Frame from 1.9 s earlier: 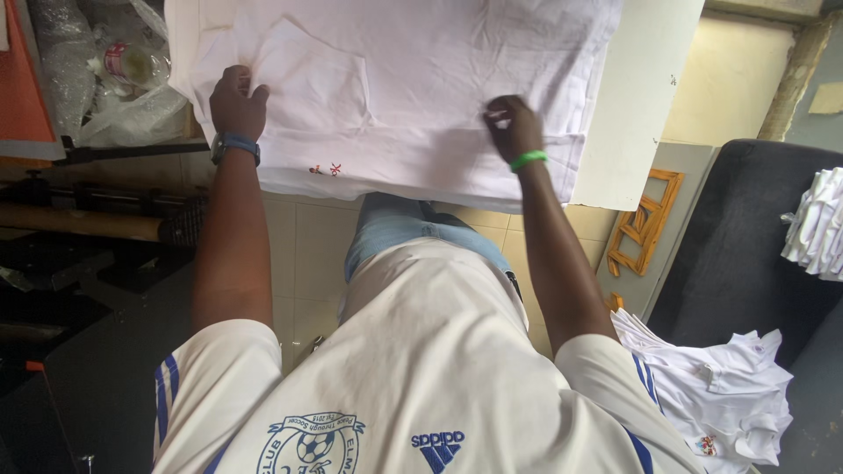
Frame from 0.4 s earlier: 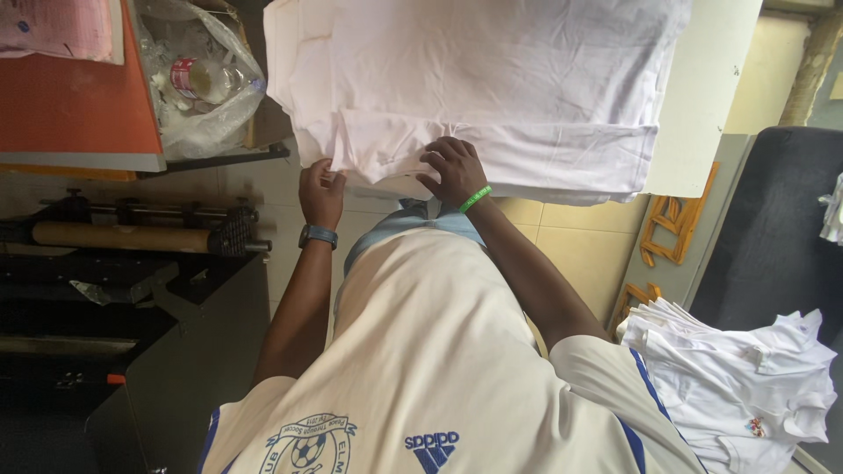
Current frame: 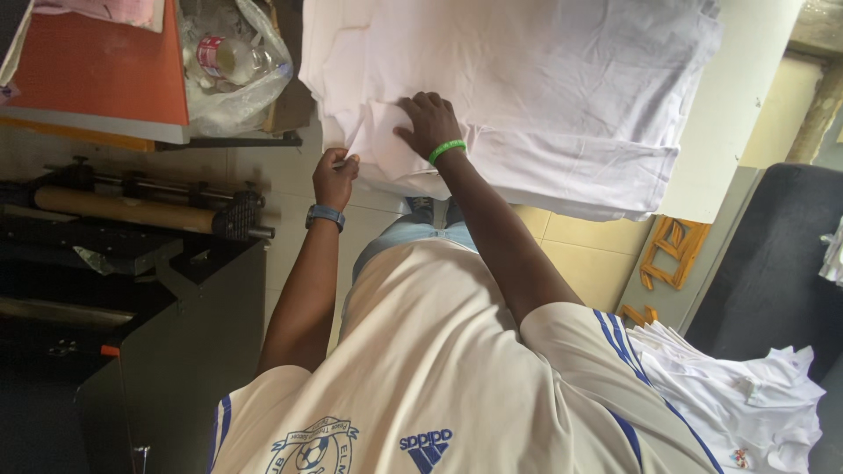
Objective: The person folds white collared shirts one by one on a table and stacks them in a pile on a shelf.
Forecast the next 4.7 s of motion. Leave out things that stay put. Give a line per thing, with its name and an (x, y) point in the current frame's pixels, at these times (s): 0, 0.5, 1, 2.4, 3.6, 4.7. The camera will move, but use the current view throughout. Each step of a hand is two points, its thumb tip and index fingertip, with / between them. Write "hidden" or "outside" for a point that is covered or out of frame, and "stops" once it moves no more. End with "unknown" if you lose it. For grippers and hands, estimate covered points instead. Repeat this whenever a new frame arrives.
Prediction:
white polo shirt with colorful logo: (498, 99) (493, 99) (500, 103) (500, 113) (525, 98) (523, 130)
left hand: (354, 156)/(349, 154) (343, 152)/(340, 152) (362, 151)/(358, 156) (336, 137)/(333, 124) outside (386, 108)/(376, 92)
right hand: (399, 132)/(398, 104) (399, 116)/(404, 87) (399, 158)/(396, 141) (672, 187)/(675, 184) (676, 59)/(678, 49) (682, 151)/(670, 137)

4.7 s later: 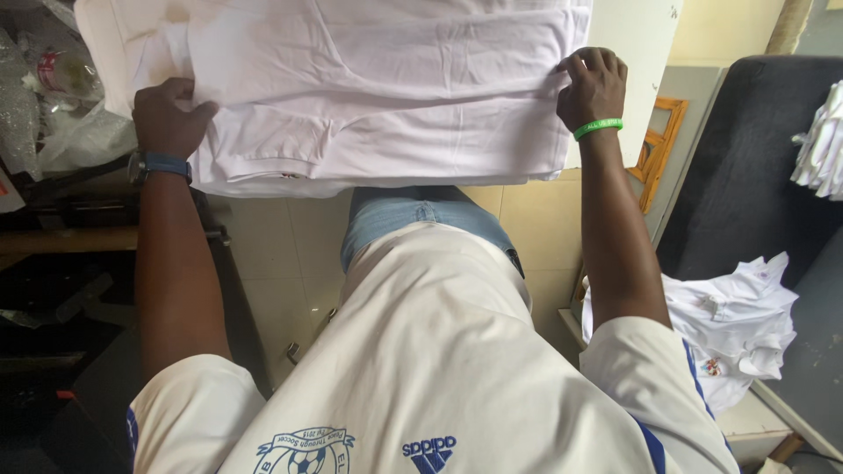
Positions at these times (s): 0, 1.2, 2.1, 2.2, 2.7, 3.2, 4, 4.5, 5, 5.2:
white polo shirt with colorful logo: (382, 99) (357, 107) (354, 99) (349, 98) (371, 100) (388, 94) (409, 88) (395, 101) (389, 102) (356, 105)
left hand: (215, 104)/(197, 86) (211, 68)/(206, 68) (193, 63)/(160, 34) (210, 74)/(186, 52) (379, 154)/(380, 135) (469, 123)/(478, 102) (482, 122)/(496, 98) (478, 129)/(485, 111) (457, 132)/(463, 110) (416, 107)/(421, 93)
right hand: (578, 87)/(562, 71) (316, 70)/(322, 66) (334, 69)/(341, 55) (392, 66)/(392, 54) (556, 141)/(567, 142) (547, 118)/(565, 125) (584, 58)/(574, 88) (574, 63)/(575, 81) (574, 52)/(577, 56) (487, 56)/(492, 51)

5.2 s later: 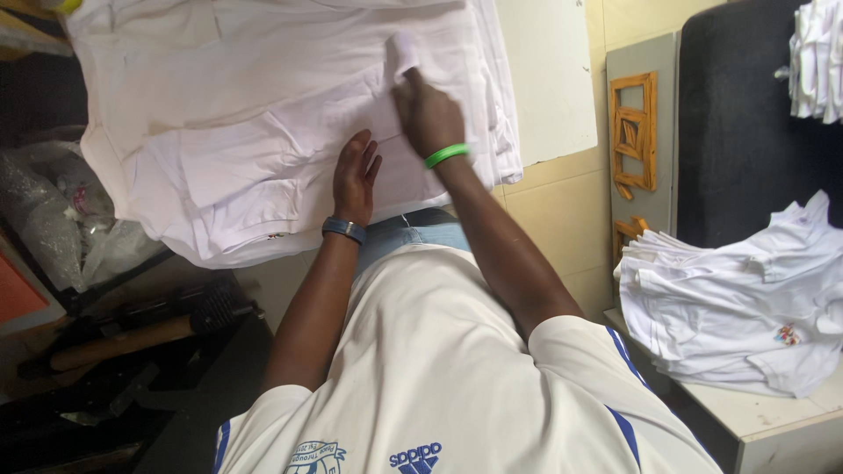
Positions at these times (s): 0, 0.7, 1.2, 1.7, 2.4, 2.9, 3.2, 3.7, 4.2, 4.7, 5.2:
white polo shirt with colorful logo: (303, 158) (275, 174) (280, 174) (283, 169) (271, 177) (264, 178) (268, 176) (267, 177) (266, 175) (263, 177) (276, 170)
left hand: (356, 146)/(362, 133) (336, 155)/(320, 134) (349, 214)/(338, 212) (376, 223)/(357, 227) (370, 231)/(355, 239) (360, 231)/(345, 232) (346, 199)/(344, 202) (344, 210)/(320, 175) (339, 209)/(334, 207) (331, 216)/(313, 210) (427, 207)/(426, 181)
right hand: (398, 87)/(404, 81) (341, 176)/(334, 161) (315, 119)/(294, 111) (307, 121)/(306, 126) (304, 128)/(301, 131) (311, 136)/(304, 139) (297, 111)/(291, 114) (290, 116)/(282, 114) (286, 111)/(269, 106) (300, 103)/(285, 84) (370, 75)/(379, 62)

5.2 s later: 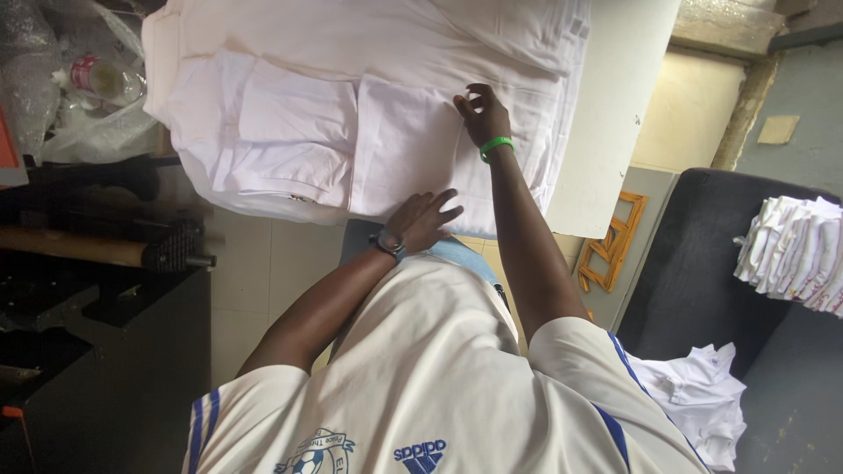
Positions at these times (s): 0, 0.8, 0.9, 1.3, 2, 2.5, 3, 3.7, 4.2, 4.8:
white polo shirt with colorful logo: (329, 138) (308, 140) (297, 138) (231, 132) (218, 120) (230, 118) (289, 95) (307, 109) (314, 107) (315, 108)
left hand: (450, 233)/(460, 209) (390, 220)/(396, 199) (363, 217)/(358, 190) (215, 197)/(209, 188) (196, 183)/(209, 181) (225, 178)/(226, 180) (225, 146)/(235, 146) (262, 156)/(255, 142) (261, 128)/(244, 127) (264, 138)/(262, 143)
right hand: (456, 98)/(466, 90) (442, 85)/(440, 74) (424, 78)/(418, 67) (213, 62)/(201, 44) (182, 58)/(176, 28) (212, 70)/(221, 45) (371, 139)/(359, 125) (371, 147)/(389, 132) (369, 109)/(389, 118) (377, 126)/(392, 134)

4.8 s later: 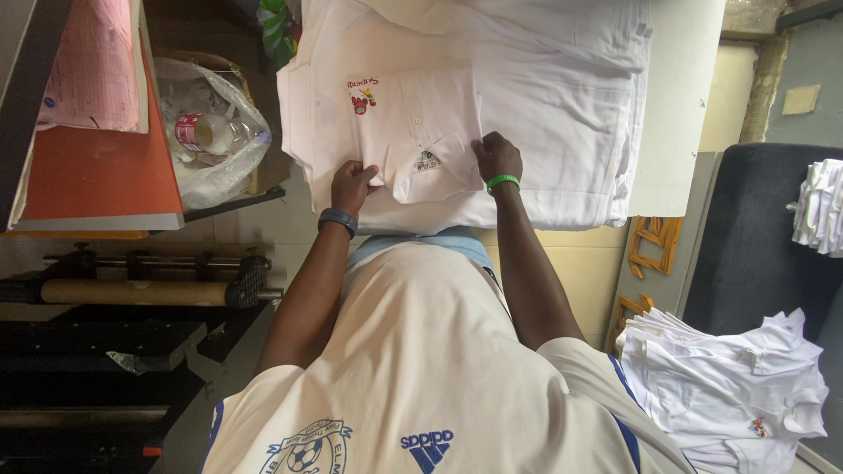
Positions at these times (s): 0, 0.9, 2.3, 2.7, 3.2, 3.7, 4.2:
white polo shirt with colorful logo: (416, 134) (416, 140) (693, 258) (753, 298) (829, 303) outside outside
left hand: (375, 166)/(370, 171) (372, 174)/(351, 162) (679, 233)/(706, 221) (755, 255)/(766, 257) outside outside outside
right hand: (472, 143)/(482, 148) (463, 155)/(484, 141) (733, 303)/(724, 279) (804, 359)/(793, 336) (842, 417)/(831, 395) outside outside

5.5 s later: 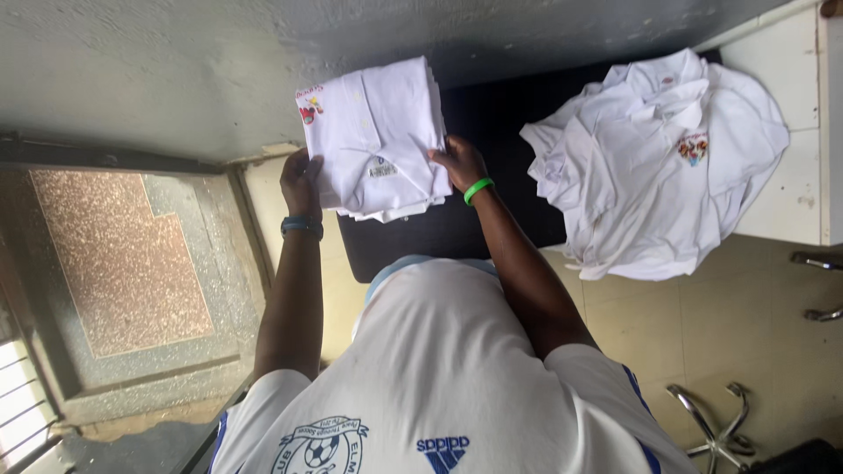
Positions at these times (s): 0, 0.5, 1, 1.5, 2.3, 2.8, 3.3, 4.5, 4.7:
left hand: (319, 155)/(308, 149) (331, 241)/(323, 232) (428, 383)/(423, 381) (487, 431)/(481, 427) outside outside outside outside outside
right hand: (430, 152)/(440, 154) (468, 228)/(467, 222) (506, 269)/(503, 262) (486, 305)/(483, 297) outside outside outside outside outside

